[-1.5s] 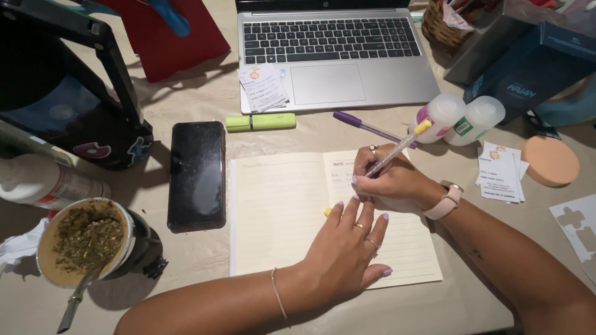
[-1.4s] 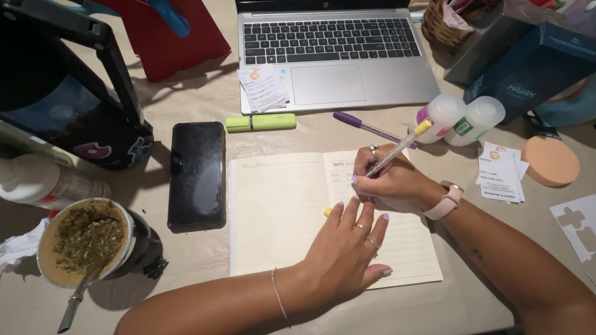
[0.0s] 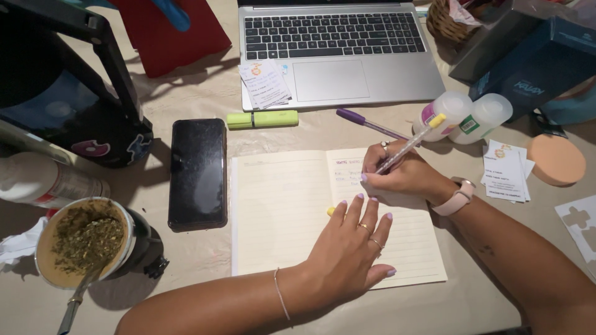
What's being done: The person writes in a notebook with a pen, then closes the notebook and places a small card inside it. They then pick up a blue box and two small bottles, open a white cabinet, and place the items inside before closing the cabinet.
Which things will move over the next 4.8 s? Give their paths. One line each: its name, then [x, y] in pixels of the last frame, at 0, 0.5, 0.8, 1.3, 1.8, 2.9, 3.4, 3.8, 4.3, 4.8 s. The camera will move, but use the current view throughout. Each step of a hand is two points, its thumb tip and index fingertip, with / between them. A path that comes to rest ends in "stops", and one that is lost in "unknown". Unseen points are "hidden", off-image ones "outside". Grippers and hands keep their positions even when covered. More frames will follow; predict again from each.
patterned pen with yellow ends: [407, 147] [406, 147] [407, 147] [407, 147] [444, 123] [456, 150] [467, 144] [460, 147] stops
left hand: [394, 271]/[388, 216] [394, 271]/[389, 216] [394, 270]/[389, 216] [394, 271]/[389, 216] [393, 272]/[388, 216] [404, 281]/[398, 217] stops
right hand: [362, 178]/[372, 179] [364, 178]/[373, 178] [365, 177]/[372, 177] [365, 177]/[373, 179] [386, 161]/[400, 158] [407, 177]/[414, 178] [415, 173]/[423, 171] [410, 174]/[417, 173] stops

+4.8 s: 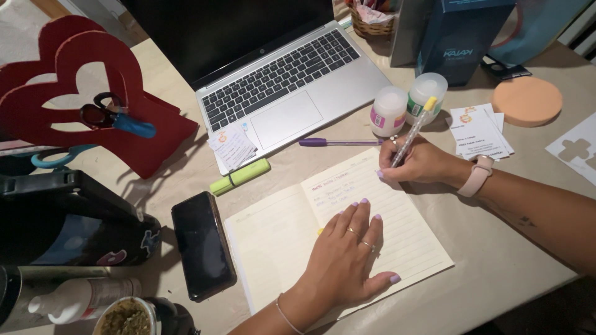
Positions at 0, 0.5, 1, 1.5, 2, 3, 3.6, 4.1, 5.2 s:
pastel striped notebook: [323, 233] [323, 233] [323, 233] [323, 233] [323, 233] [323, 233] [323, 233] [323, 233] [335, 241]
patterned pen with yellow ends: [413, 133] [413, 133] [412, 132] [413, 131] [414, 126] [425, 202] [415, 212] [376, 205] [382, 146]
yellow pen cap: [320, 230] [320, 230] [320, 230] [320, 230] [320, 230] [361, 216] [367, 222] [334, 213] [356, 110]
left hand: [399, 279]/[377, 218] [398, 278]/[377, 218] [399, 278]/[378, 218] [400, 279]/[378, 219] [401, 279]/[379, 219] [361, 226]/[354, 216] [365, 228]/[362, 216] [278, 205]/[253, 175] [280, 214]/[267, 189]
right hand: [379, 175]/[386, 173] [381, 173]/[388, 172] [383, 173]/[391, 172] [383, 171]/[391, 171] [389, 170]/[394, 170] [384, 220]/[388, 211] [373, 238]/[378, 225] [378, 215]/[379, 208] [394, 180]/[377, 157]

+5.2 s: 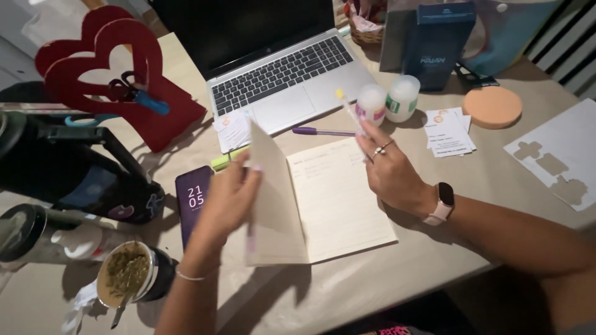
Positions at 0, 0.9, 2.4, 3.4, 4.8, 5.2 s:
pastel striped notebook: [312, 200] [337, 188] stops
patterned pen with yellow ends: [359, 126] [337, 148] [331, 163] [348, 161] hidden [380, 157]
yellow pen cap: [340, 94] [305, 128] [302, 148] [321, 143] hidden hidden
small white printed card: [234, 128] [234, 128] [234, 128] [239, 115] [360, 163] [385, 140]
left hand: [267, 170]/[260, 154] [359, 243]/[343, 193] [361, 249]/[344, 193] [257, 119]/[214, 113] [365, 194]/[345, 152] [381, 239]/[358, 203]
right hand: [368, 156]/[354, 134] [350, 174]/[334, 155] [343, 190]/[331, 172] [349, 178]/[349, 172] [358, 179]/[346, 154] [378, 146]/[383, 126]

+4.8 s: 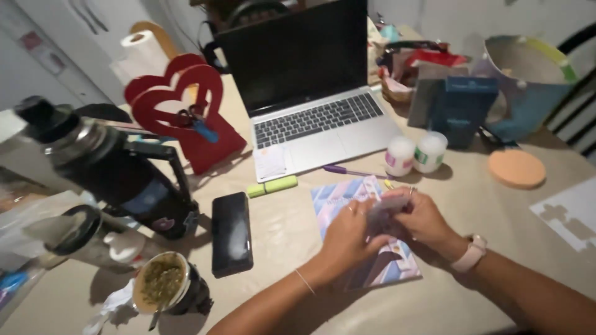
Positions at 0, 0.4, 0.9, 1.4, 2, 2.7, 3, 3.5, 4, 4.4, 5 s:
pastel striped notebook: [365, 234] [364, 231] [348, 234] [324, 240] [328, 238] [328, 229] [330, 239] [326, 236] [329, 235] [324, 238] [327, 232]
small white printed card: [387, 212] [412, 193] [423, 194] [334, 206] [299, 210] [293, 250] [300, 223] [278, 218] [274, 197] [276, 217] [276, 247]
left hand: [391, 243]/[374, 199] [404, 291]/[383, 251] [315, 252]/[306, 215] [268, 244]/[245, 216] [256, 243]/[250, 227] [259, 247]/[242, 221] [289, 266]/[244, 226] [285, 276]/[242, 227] [288, 267]/[245, 224] [289, 262]/[248, 225] [273, 252]/[249, 223]
right hand: [383, 227]/[374, 202] [406, 198]/[410, 180] [417, 204]/[432, 171] [333, 214]/[338, 212] [297, 220]/[303, 201] [295, 261]/[299, 249] [296, 228]/[298, 226] [271, 219]/[270, 221] [271, 197]/[276, 200] [271, 214]/[268, 213] [282, 263]/[289, 261]

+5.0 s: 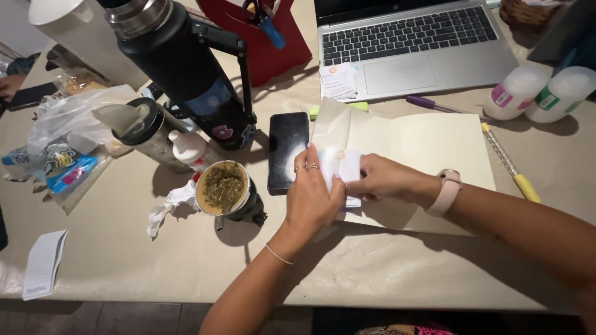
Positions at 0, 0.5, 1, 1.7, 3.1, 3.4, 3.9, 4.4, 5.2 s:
pastel striped notebook: [396, 169] [397, 167] [401, 168] [399, 170] [438, 175] [443, 172] stops
patterned pen with yellow ends: [510, 165] [510, 165] [510, 165] [514, 159] [431, 98] [432, 104] [590, 11] [450, 91] outside
yellow pen cap: [485, 128] [485, 128] [487, 126] [488, 124] [394, 90] [394, 97] outside [422, 66] hidden
small white printed card: [341, 175] [330, 179] [333, 181] [329, 183] hidden hidden hidden hidden hidden
purple pen: [445, 108] [445, 108] [445, 108] [445, 108] [445, 108] [448, 92] outside [479, 77] outside
yellow-green highlighter: [341, 109] [341, 109] [341, 109] [341, 109] [341, 109] [341, 109] [341, 109] [346, 111] outside
left hand: [336, 180]/[311, 146] [335, 183]/[311, 148] [334, 185]/[310, 151] [331, 193]/[307, 140] [429, 226]/[426, 212] [434, 230]/[436, 205] [387, 171]/[379, 156] [336, 124]/[332, 115] outside
right hand: [341, 192]/[347, 192] [342, 188]/[344, 187] [367, 185]/[371, 182] [483, 168]/[498, 147] [447, 101]/[440, 106] [445, 112]/[438, 109] [564, 32]/[581, 40] [412, 122]/[408, 125] outside

